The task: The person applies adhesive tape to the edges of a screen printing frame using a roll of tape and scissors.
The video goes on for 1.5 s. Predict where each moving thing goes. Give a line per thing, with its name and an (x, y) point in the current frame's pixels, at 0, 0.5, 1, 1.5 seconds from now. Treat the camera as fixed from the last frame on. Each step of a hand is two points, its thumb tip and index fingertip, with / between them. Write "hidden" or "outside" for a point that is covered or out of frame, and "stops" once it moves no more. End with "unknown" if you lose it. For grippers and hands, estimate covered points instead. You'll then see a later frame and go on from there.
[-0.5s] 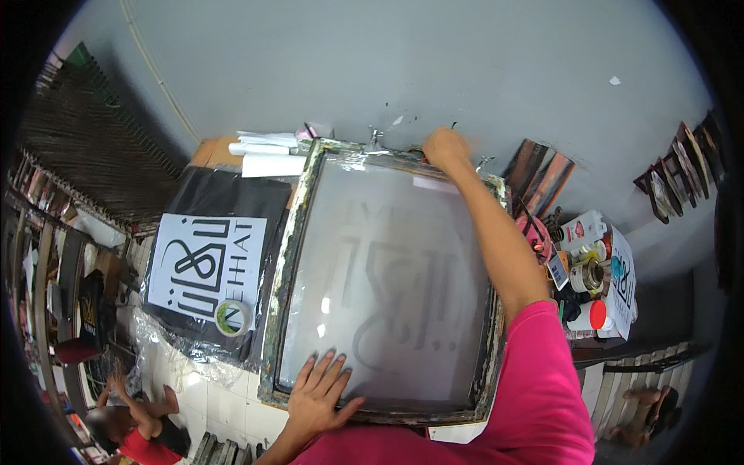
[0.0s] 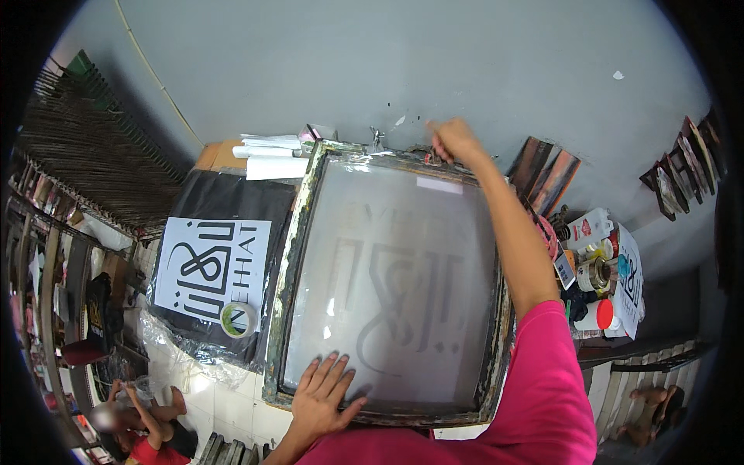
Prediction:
left hand: (363, 399)/(352, 374) (364, 398)/(354, 373) (356, 399)/(352, 378) (203, 301)/(214, 285)
right hand: (422, 131)/(432, 141) (424, 146)/(441, 144) (418, 224)/(432, 221) (433, 431)/(441, 415)

